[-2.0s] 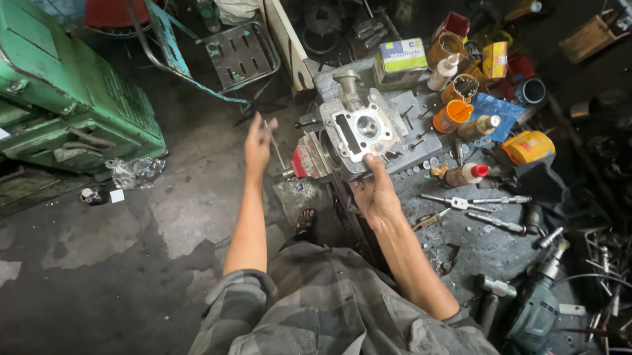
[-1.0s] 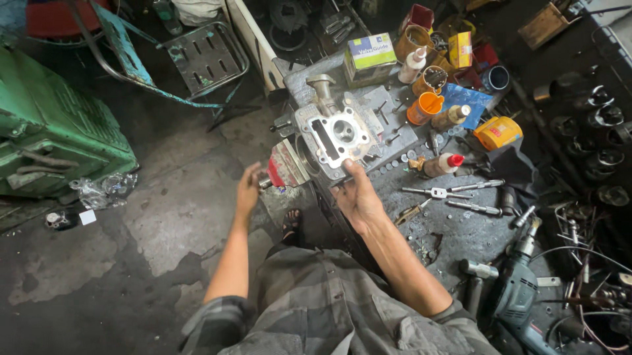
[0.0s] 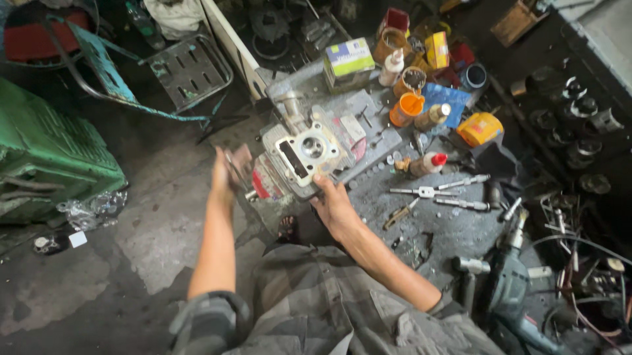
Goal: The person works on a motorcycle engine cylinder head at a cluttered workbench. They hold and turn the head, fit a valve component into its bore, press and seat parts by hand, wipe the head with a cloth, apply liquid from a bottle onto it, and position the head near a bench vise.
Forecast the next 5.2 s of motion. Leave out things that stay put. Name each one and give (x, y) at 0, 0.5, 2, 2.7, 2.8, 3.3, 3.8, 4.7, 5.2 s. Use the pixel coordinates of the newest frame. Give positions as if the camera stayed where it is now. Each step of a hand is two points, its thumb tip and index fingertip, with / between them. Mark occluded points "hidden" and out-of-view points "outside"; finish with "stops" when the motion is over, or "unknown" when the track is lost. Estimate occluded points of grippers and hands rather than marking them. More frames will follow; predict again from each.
thin metal vise handle: (238, 175) (263, 214) (259, 213) (259, 209) (260, 209) (261, 211) (256, 205) stops
left hand: (214, 136)/(238, 134) (308, 254)/(306, 244) (291, 226)/(292, 216) (269, 197)/(269, 203) (271, 197)/(271, 199) (259, 214)/(268, 201) (225, 224)/(238, 202) (228, 215)/(229, 202) (227, 208)/(237, 188)
right hand: (318, 179)/(317, 167) (317, 179)/(319, 171) (320, 219)/(311, 213) (310, 210)/(302, 212) (308, 212)/(301, 214) (315, 240)/(306, 236) (340, 251)/(331, 248) (324, 224)/(315, 223) (326, 229)/(318, 226)

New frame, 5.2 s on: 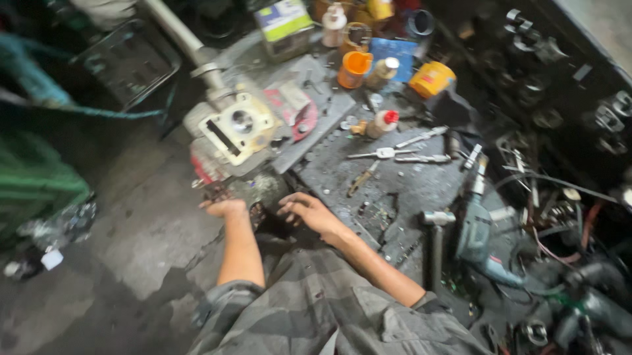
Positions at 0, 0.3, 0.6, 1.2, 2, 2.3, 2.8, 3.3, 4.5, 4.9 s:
squeeze bottle with red cap: (381, 124) (381, 124) (381, 124) (381, 124) (381, 124) (356, 112) (339, 143) (376, 95) (363, 80) (363, 80)
left hand: (185, 200)/(192, 178) (190, 179)/(211, 174) (223, 228)/(226, 236) (222, 257)/(227, 264) (220, 253)/(222, 258) (246, 256)/(242, 263) (240, 254)/(236, 254) (241, 246)/(238, 243) (275, 210)/(270, 175) (289, 188)/(302, 167)
right hand: (289, 206)/(282, 204) (298, 214)/(290, 211) (306, 217)/(299, 212) (407, 112)/(418, 100) (401, 115)/(400, 103) (358, 101)/(363, 84) (333, 156)/(354, 110) (363, 100)/(407, 70) (299, 180)/(297, 179) (307, 182)/(313, 179)

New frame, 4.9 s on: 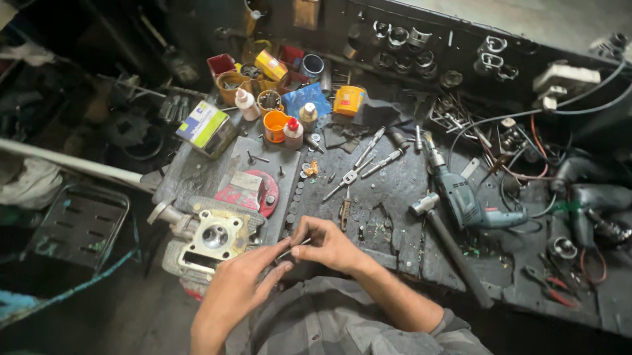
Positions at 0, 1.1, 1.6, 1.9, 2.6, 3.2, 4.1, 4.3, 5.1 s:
steel engine valve: (293, 248) (212, 253) (217, 262) (208, 253) (210, 246) (207, 241) (284, 202) (279, 204) (276, 206)
left hand: (283, 268)/(285, 242) (214, 255)/(214, 246) (216, 259)/(216, 255) (206, 258)/(211, 253) (211, 243)/(211, 239) (202, 245)/(198, 240) (278, 212)/(277, 213) (272, 213)/(276, 212) (284, 212)/(264, 219)
right hand: (296, 250)/(300, 244) (326, 80)/(322, 68) (327, 75)/(319, 68) (326, 71)/(320, 52) (324, 82)/(314, 69) (325, 56)/(317, 41) (340, 188)/(289, 184) (338, 201)/(285, 187) (298, 236)/(283, 188)

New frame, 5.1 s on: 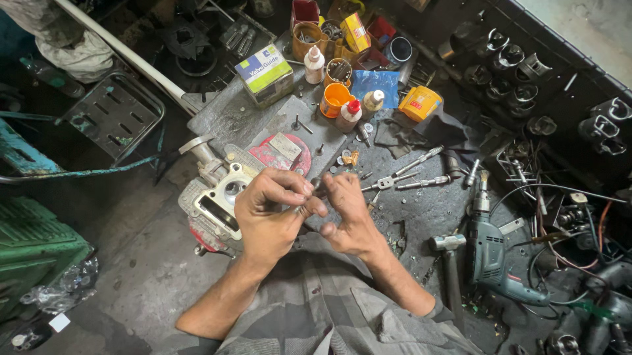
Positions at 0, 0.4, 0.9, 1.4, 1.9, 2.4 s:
steel engine valve: (312, 192) (324, 198) (323, 198) (333, 201) (332, 193) (314, 213)
left hand: (317, 201)/(296, 201) (330, 205)/(308, 200) (332, 203)/(309, 199) (336, 205)/(315, 205) (330, 204)/(315, 205) (307, 243)/(312, 239)
right hand: (320, 229)/(324, 174) (370, 216)/(341, 168) (348, 230)/(345, 178) (394, 214)/(351, 183) (343, 195)/(343, 188) (322, 218)/(323, 203)

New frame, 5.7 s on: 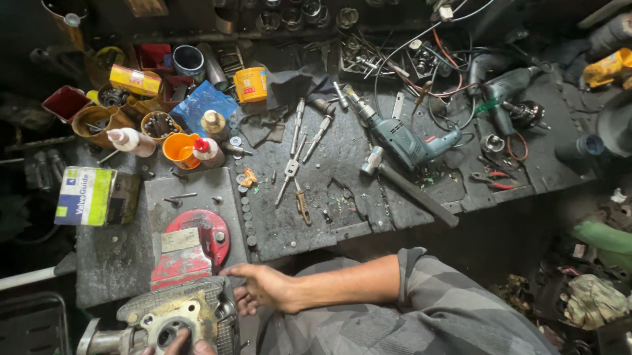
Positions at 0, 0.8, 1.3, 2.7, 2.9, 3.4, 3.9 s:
steel engine valve: (186, 337) (186, 339) (186, 345) (187, 352) (184, 347) (181, 342) (178, 338)
dark blue-grey cloth: (294, 85) (294, 85) (348, 74) (330, 125) (329, 131) stops
olive-grey rag: (263, 126) (263, 126) (263, 126) (263, 126) (263, 126) (331, 126) (337, 118)
left hand: (190, 337)/(176, 332) (190, 348)/(176, 345) (185, 348)/(172, 346) outside outside (183, 352)/(175, 348) (185, 345)/(176, 343)
right hand: (231, 270)/(216, 283) (290, 97)/(290, 70) (381, 64)/(396, 63) (329, 121)/(328, 103) (287, 125)/(295, 97) (363, 103)/(358, 106) (334, 129)/(339, 100)

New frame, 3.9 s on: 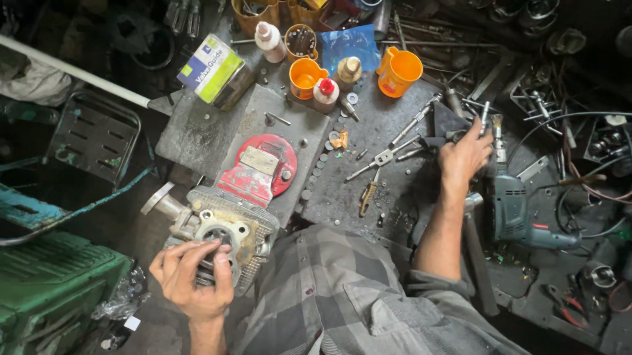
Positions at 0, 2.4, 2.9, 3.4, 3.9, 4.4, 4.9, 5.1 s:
steel engine valve: (219, 242) hidden hidden hidden (214, 224) (223, 221) (224, 222) hidden
olive-grey rag: (464, 138) (388, 110) (401, 112) stops
thin dark rubber tube: hidden hidden hidden hidden (581, 272) (395, 161) (420, 169) (378, 170)
right hand: (448, 143)/(476, 119) (369, 124)/(388, 104) (504, 200)/(500, 198) (588, 268)/(593, 272) (631, 293)/(619, 280) (420, 199)/(420, 200) (452, 190)/(406, 174) (391, 144)/(374, 135)

